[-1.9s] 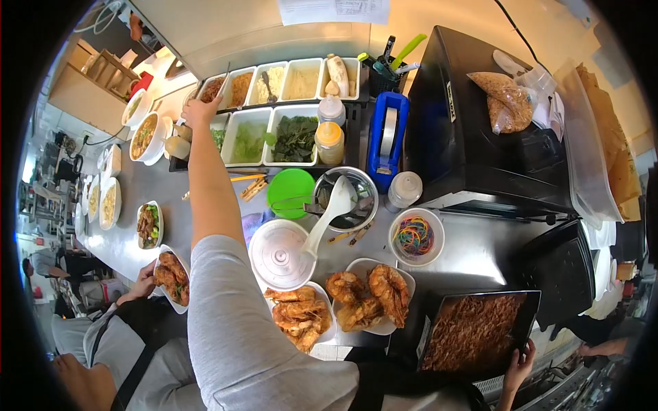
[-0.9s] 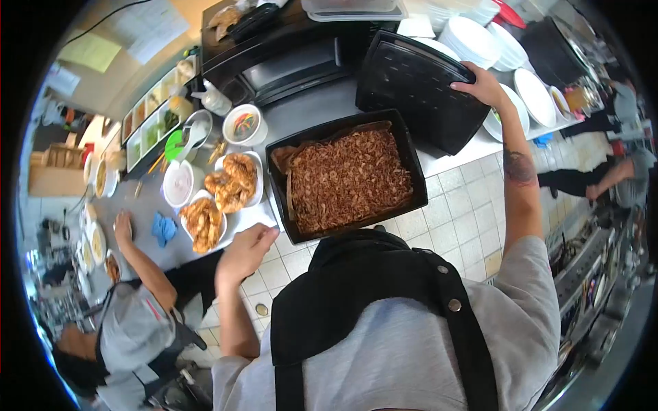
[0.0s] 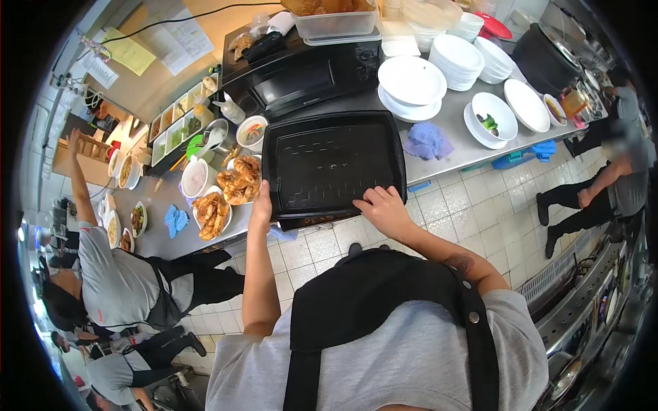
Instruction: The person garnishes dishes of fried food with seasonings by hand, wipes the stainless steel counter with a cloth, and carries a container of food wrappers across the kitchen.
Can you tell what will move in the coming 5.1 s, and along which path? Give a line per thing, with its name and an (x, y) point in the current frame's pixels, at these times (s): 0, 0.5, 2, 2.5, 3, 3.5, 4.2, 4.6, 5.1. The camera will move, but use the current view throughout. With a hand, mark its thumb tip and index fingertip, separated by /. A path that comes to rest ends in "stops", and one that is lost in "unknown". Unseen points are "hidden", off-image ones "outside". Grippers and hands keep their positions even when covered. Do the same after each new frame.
purple cleaning cloth: (428, 142) (428, 142) (428, 142) (428, 142) (428, 142) (428, 142) (392, 136) (419, 139) (437, 138)
white square dish of fried shrimp: (241, 180) (241, 180) (241, 180) (241, 180) (241, 180) (241, 180) (241, 180) (248, 183) (330, 161)
left hand: (260, 182)/(269, 187) (280, 201)/(270, 206) unknown
right hand: (363, 213)/(358, 203) (396, 165)/(404, 159) unknown

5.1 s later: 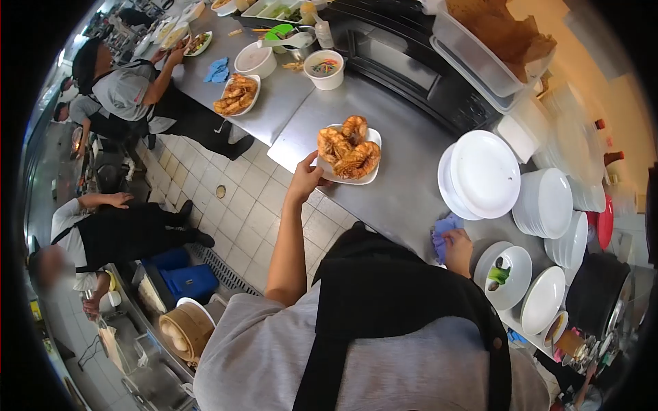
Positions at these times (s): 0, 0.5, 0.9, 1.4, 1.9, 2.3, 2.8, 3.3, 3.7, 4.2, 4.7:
purple cleaning cloth: (445, 236) (433, 226) (433, 226) (433, 226) (433, 226) (433, 226) (433, 226) (433, 226) (427, 220) (445, 234) (438, 233)
white square dish of fried shrimp: (349, 153) (377, 160) (378, 167) stops
white square dish of fried shrimp: (237, 96) (237, 96) (237, 96) (237, 96) (237, 96) (237, 96) (237, 96) (237, 96) (237, 96) (238, 95) (287, 120)
left hand: (320, 169)/(321, 150) (332, 138)/(327, 126) (349, 143)/(357, 123) (350, 148)/(360, 130) (360, 150)/(370, 131) (360, 153)/(368, 132) (362, 195)/(359, 174) (359, 190)/(361, 174) (298, 140)/(289, 134) (241, 109)/(238, 108) (269, 141)/(268, 128)
right hand: (446, 239)/(446, 235) (402, 190)/(409, 170) (384, 135)/(385, 112) (390, 135)/(387, 117) (385, 147)/(381, 128) (403, 151)/(394, 131) (396, 189)/(400, 167) (403, 185)/(411, 169) (418, 222)/(429, 209) (449, 250)/(451, 233) (329, 138)/(340, 125)

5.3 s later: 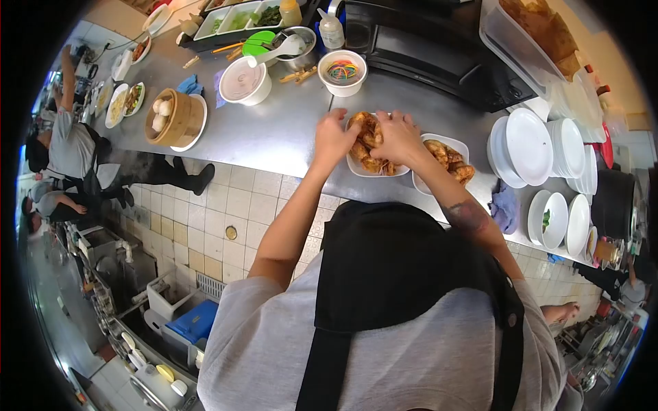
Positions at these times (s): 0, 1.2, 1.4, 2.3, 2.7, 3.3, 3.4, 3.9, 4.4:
purple cleaning cloth: (504, 209) (504, 209) (504, 209) (515, 211) (516, 210) (516, 201) (523, 207) hidden hidden
left hand: (353, 124)/(341, 110) (358, 158)/(353, 149) (363, 158)/(355, 140) (502, 214)/(504, 206) (504, 207)/(506, 202) (514, 215)/(515, 205) (525, 223)/(524, 211) (639, 265)/(651, 223) (503, 247)/(525, 227)
right hand: (375, 156)/(382, 115) (412, 125)/(414, 109) (516, 184)/(511, 169) (516, 220)/(515, 215) (619, 249)/(628, 223) unknown

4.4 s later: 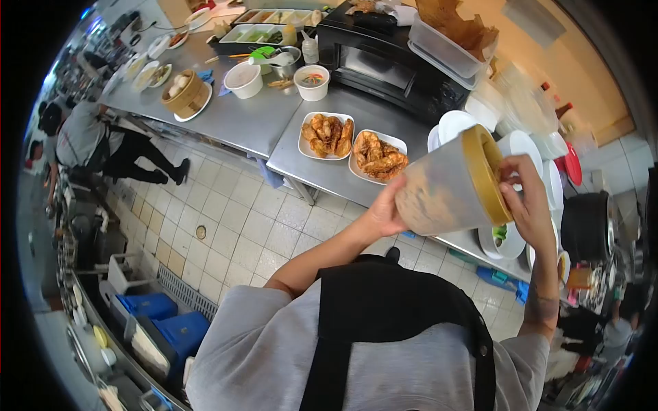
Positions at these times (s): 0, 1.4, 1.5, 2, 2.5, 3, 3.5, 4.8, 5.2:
clear plastic jar of seasoning: (448, 187) (344, 191) (342, 189) (348, 182) (275, 157) (292, 152) (313, 153) (305, 133) (316, 123)
gold round jar lid: (487, 175) (427, 197) stops
left hand: (401, 172)/(434, 169) (294, 167)/(334, 165) (297, 169)/(330, 164) (295, 166)/(331, 160) (233, 146)/(261, 142) (245, 130)/(274, 127) (262, 125)/(295, 125) (262, 121)/(294, 121) (276, 105)/(309, 105)
right hand: (505, 187)/(505, 163) (423, 196)/(427, 189) (426, 191)/(429, 183) (357, 172)/(354, 163) (386, 143)/(391, 144) (375, 132)/(382, 134) (287, 127)/(295, 113) (332, 91)/(340, 86) (297, 86)/(299, 76)

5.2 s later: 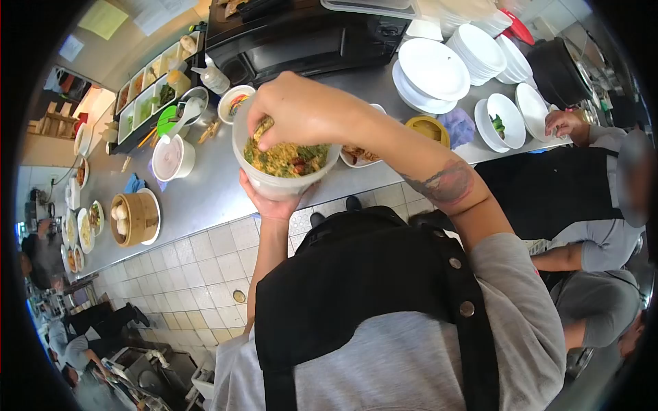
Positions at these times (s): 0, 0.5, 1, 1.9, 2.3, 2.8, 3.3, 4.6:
clear plastic jar of seasoning: (286, 149) (213, 156) (207, 162) (211, 170) (221, 173) (216, 175) hidden (223, 181)
left hand: (241, 170)/(270, 141) (188, 186)/(219, 149) (175, 188)/(200, 162) (183, 189)/(203, 169) (189, 188)/(206, 171) (190, 188)/(204, 172) unknown
right hand: (266, 147)/(256, 132) (194, 153)/(189, 140) (180, 140)/(186, 130) (307, 132)/(318, 125) (287, 130)/(291, 126) (300, 145)/(300, 141) (294, 144)/(289, 138) (195, 193)/(199, 191)

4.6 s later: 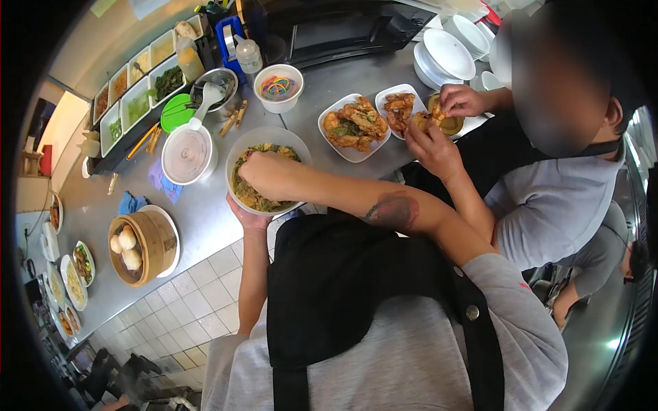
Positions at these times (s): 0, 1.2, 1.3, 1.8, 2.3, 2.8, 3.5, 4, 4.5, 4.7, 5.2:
right hand: (255, 184)/(256, 182) (242, 180)/(244, 178) (242, 181)/(244, 180) (244, 183)/(242, 178) (242, 187)/(239, 182) (241, 188)/(238, 183) (240, 187)/(237, 182) (242, 189)/(237, 184) (240, 190)/(235, 183) (241, 189)/(236, 181) (340, 120)/(345, 109)

